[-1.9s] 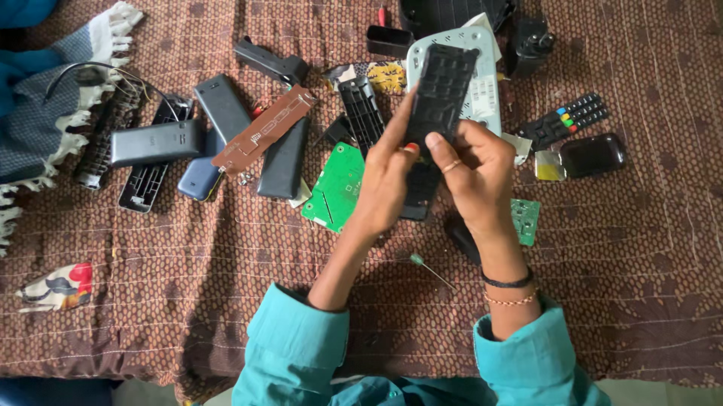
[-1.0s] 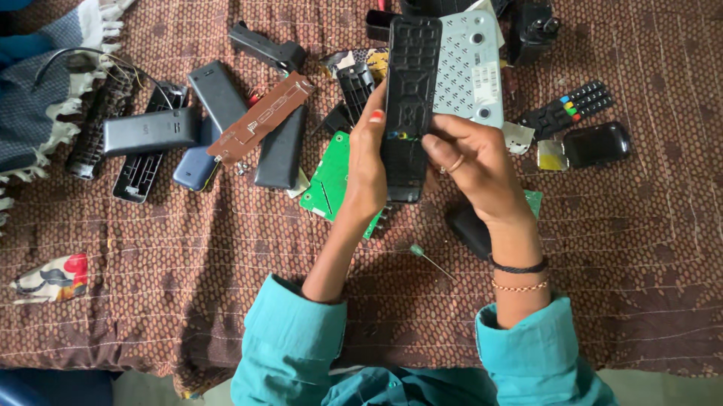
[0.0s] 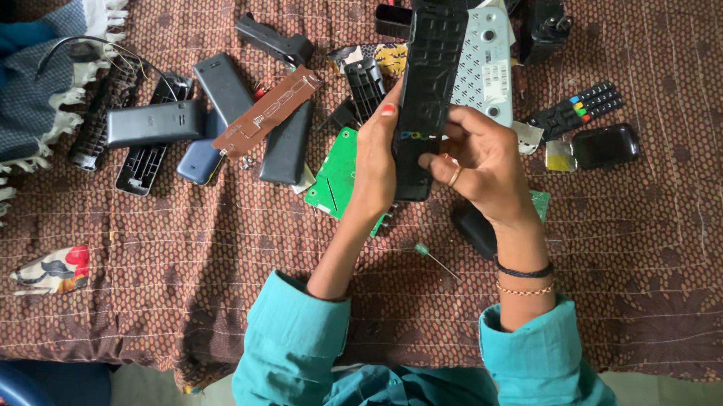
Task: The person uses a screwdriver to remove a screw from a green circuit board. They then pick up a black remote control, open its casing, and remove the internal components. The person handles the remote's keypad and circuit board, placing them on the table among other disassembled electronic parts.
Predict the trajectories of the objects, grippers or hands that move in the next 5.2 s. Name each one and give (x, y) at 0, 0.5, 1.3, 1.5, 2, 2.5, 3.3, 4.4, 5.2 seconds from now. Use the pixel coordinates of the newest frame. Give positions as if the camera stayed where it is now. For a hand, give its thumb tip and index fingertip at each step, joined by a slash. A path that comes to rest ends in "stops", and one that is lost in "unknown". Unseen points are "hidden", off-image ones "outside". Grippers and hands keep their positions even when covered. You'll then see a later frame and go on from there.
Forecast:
black remote front casing with keypad: (427, 96) (426, 93) (412, 95) (411, 97) (397, 92) (369, 71) (396, 75) (404, 73) (405, 73)
left hand: (385, 106)/(409, 72) (385, 105)/(409, 73) (380, 107)/(403, 82) (376, 105)/(402, 80) (363, 96)/(404, 97) (358, 84)/(370, 62) (380, 93)/(392, 83) (385, 95)/(403, 94) (386, 101)/(400, 102)
right hand: (427, 160)/(423, 122) (430, 156)/(428, 118) (394, 157)/(404, 118) (389, 168)/(401, 122) (387, 158)/(413, 125) (412, 140)/(422, 110) (436, 140)/(427, 111) (437, 145)/(450, 101) (434, 140)/(445, 114)

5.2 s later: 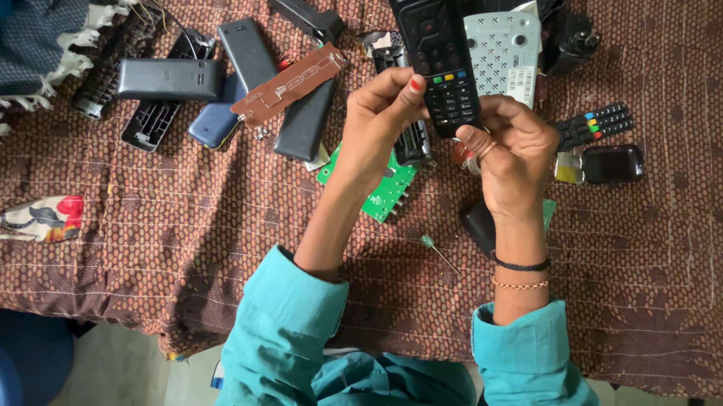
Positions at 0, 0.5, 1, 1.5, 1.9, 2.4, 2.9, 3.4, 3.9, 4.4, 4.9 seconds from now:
black remote front casing with keypad: (441, 59) (442, 61) (444, 56) (437, 57) (441, 55) (436, 57) (418, 64) (389, 46) (350, 32) (260, 19) (163, 29)
black remote back casing: (404, 115) (404, 115) (404, 115) (404, 115) (404, 115) (404, 115) (404, 115) (404, 115) (404, 115) (404, 115) (398, 102)
glossy black mobile phone: (612, 164) (612, 164) (612, 164) (612, 164) (612, 164) (612, 164) (612, 164) (612, 164) (619, 152) (595, 135) (583, 162)
left hand: (419, 83)/(429, 87) (418, 78)/(426, 90) (420, 79)/(431, 101) (412, 77)/(427, 102) (415, 81)/(425, 89) (412, 78)/(424, 74) (389, 69)/(404, 68) (408, 84)/(404, 36) (373, 72)/(360, 15) (271, 51)/(270, 3) (189, 52)/(168, 15)
right hand: (459, 130)/(473, 105) (454, 126)/(468, 104) (458, 124)/(473, 101) (449, 124)/(461, 105) (456, 123)/(467, 101) (455, 123)/(467, 101) (455, 122)/(467, 104) (435, 131)/(453, 112) (587, 152)/(627, 146) (553, 131)/(590, 109) (387, 162)/(403, 121)

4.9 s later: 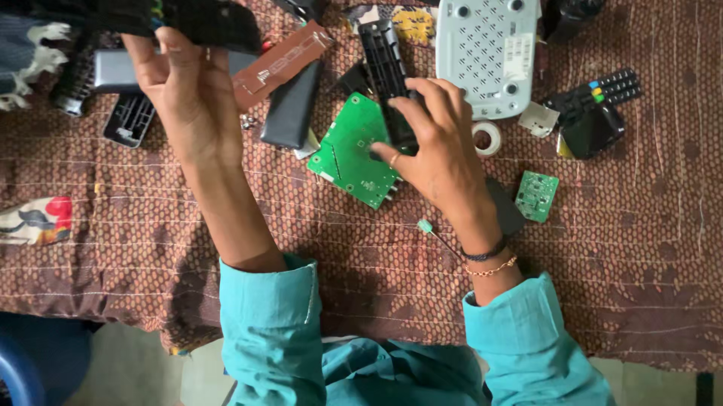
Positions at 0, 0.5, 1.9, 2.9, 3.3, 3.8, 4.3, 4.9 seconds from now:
black remote front casing with keypad: (136, 14) (21, 17) (291, 66) (278, 212) (283, 230) (305, 230) stops
long brown and green remote circuit board: (278, 65) (278, 65) (278, 65) (259, 64) (256, 58) (478, 104) (544, 76) (496, 86)
black remote back casing: (391, 81) (387, 56) (348, 108) (348, 108) (348, 108) (348, 108) (397, 108) (380, 98)
left hand: (168, 39)/(143, 1) (127, 62)/outside (340, 151)/(340, 74) (244, 94)/(204, 58) (238, 87)/(229, 72) (418, 135)/(426, 133) (385, 94)/(350, 87) (410, 96)/(364, 45)
right hand: (383, 146)/(396, 102) (370, 122)/(367, 97) (334, 150)/(349, 92) (308, 246)/(304, 189) (300, 228)/(311, 184) (467, 140)/(463, 57) (538, 97)/(560, 36) (487, 88)/(508, 46)

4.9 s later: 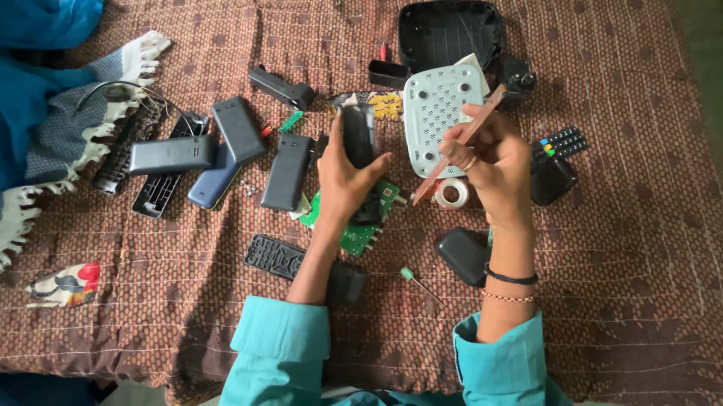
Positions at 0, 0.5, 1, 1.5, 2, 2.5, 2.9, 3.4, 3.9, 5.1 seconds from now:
long brown and green remote circuit board: (460, 143) (437, 149) (405, 157) (396, 155) (412, 151) (338, 170) (336, 172) (338, 171) (336, 174) (308, 154)
black remote back casing: (360, 158) (355, 157) (355, 155) (353, 154) (348, 154) (328, 173) (314, 177) (318, 174) (317, 175) (292, 157)
left hand: (391, 155)/(351, 119) (321, 126)/(375, 116) (329, 126)/(373, 114) (334, 131)/(374, 121) (319, 122)/(363, 136) (320, 123)/(352, 138) (318, 123)/(347, 138) (320, 123)/(348, 141) (320, 122)/(347, 141) (262, 122)/(309, 109)
right hand: (445, 146)/(461, 113) (425, 156)/(439, 117) (388, 174)/(406, 128) (374, 177)/(401, 125) (381, 184)/(404, 138) (354, 197)/(336, 188) (352, 211)/(323, 199) (356, 213)/(324, 198) (354, 216)/(322, 201) (335, 210)/(346, 157)

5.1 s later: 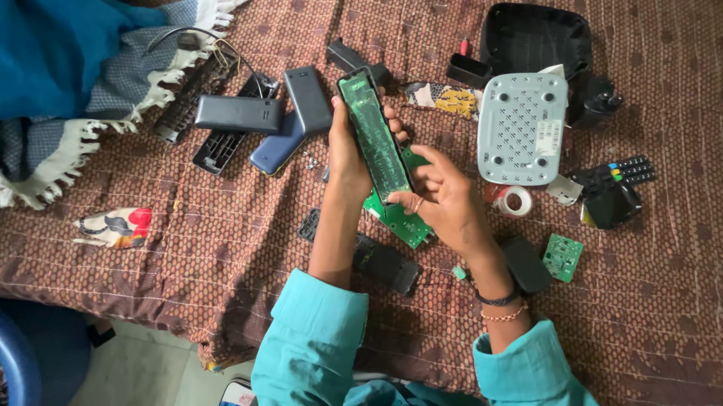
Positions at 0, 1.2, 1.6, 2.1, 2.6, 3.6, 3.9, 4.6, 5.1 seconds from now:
black remote front casing with keypad: (360, 253) (360, 253) (360, 253) (360, 253) (359, 219) (442, 150) (434, 146) (428, 144) (460, 150)
long brown and green remote circuit board: (375, 138) (376, 126) (374, 130) (303, 120) (235, 125) (423, 172) (408, 148) hidden hidden
black remote back casing: (373, 138) (374, 127) (372, 131) (301, 122) (233, 127) (417, 158) (416, 151) (422, 148) (463, 154)
left hand: (331, 97)/(380, 92) (374, 95)/(390, 100) (342, 92)/(382, 84) (243, 98)/(299, 74) (170, 119)/(214, 78) (390, 111)/(447, 119) (380, 119)/(442, 118) (387, 119)/(452, 125) (477, 171)/(477, 160)
right hand: (394, 197)/(413, 146) (404, 176)/(390, 177) (402, 178)/(385, 175) (379, 217)/(387, 205) (364, 249)/(378, 208) (459, 149)/(462, 137) (431, 176)/(459, 138) (425, 174)/(443, 148) (528, 151)/(524, 120)

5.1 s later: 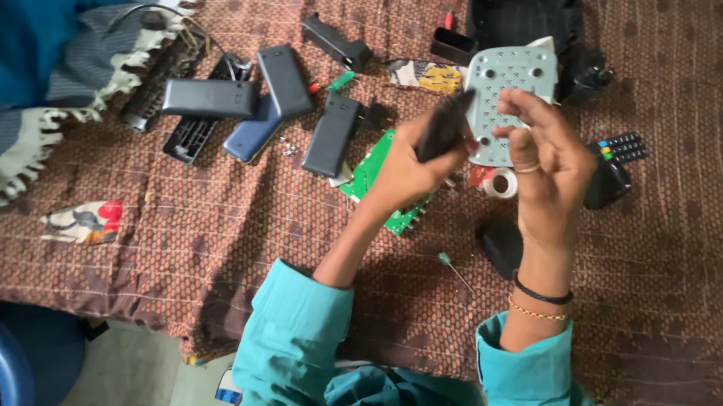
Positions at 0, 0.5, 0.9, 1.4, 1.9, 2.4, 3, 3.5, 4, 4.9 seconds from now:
black remote front casing with keypad: (443, 130) (472, 181) (468, 177) (366, 133) (420, 131) (429, 141) (446, 152) (496, 156) (493, 161) (486, 169)
black remote back casing: (447, 133) (472, 190) (469, 186) (365, 137) (420, 123) (429, 134) (446, 148) (499, 160) (495, 152) (488, 160)
left hand: (462, 152)/(462, 140) (473, 215)/(465, 199) (471, 210)/(463, 173) (349, 95)/(371, 125) (399, 135)/(399, 105) (421, 143)/(423, 124) (431, 150)/(428, 136) (482, 171)/(478, 146) (486, 167)/(488, 127) (463, 168)/(482, 141)
right hand: (516, 131)/(512, 95) (505, 192)/(483, 166) (490, 171)/(475, 160) (417, 173)/(401, 171) (474, 142)/(471, 122) (472, 147)/(466, 129) (477, 132)/(488, 118) (563, 136)/(538, 110) (514, 158)/(515, 138) (505, 160)/(503, 146)

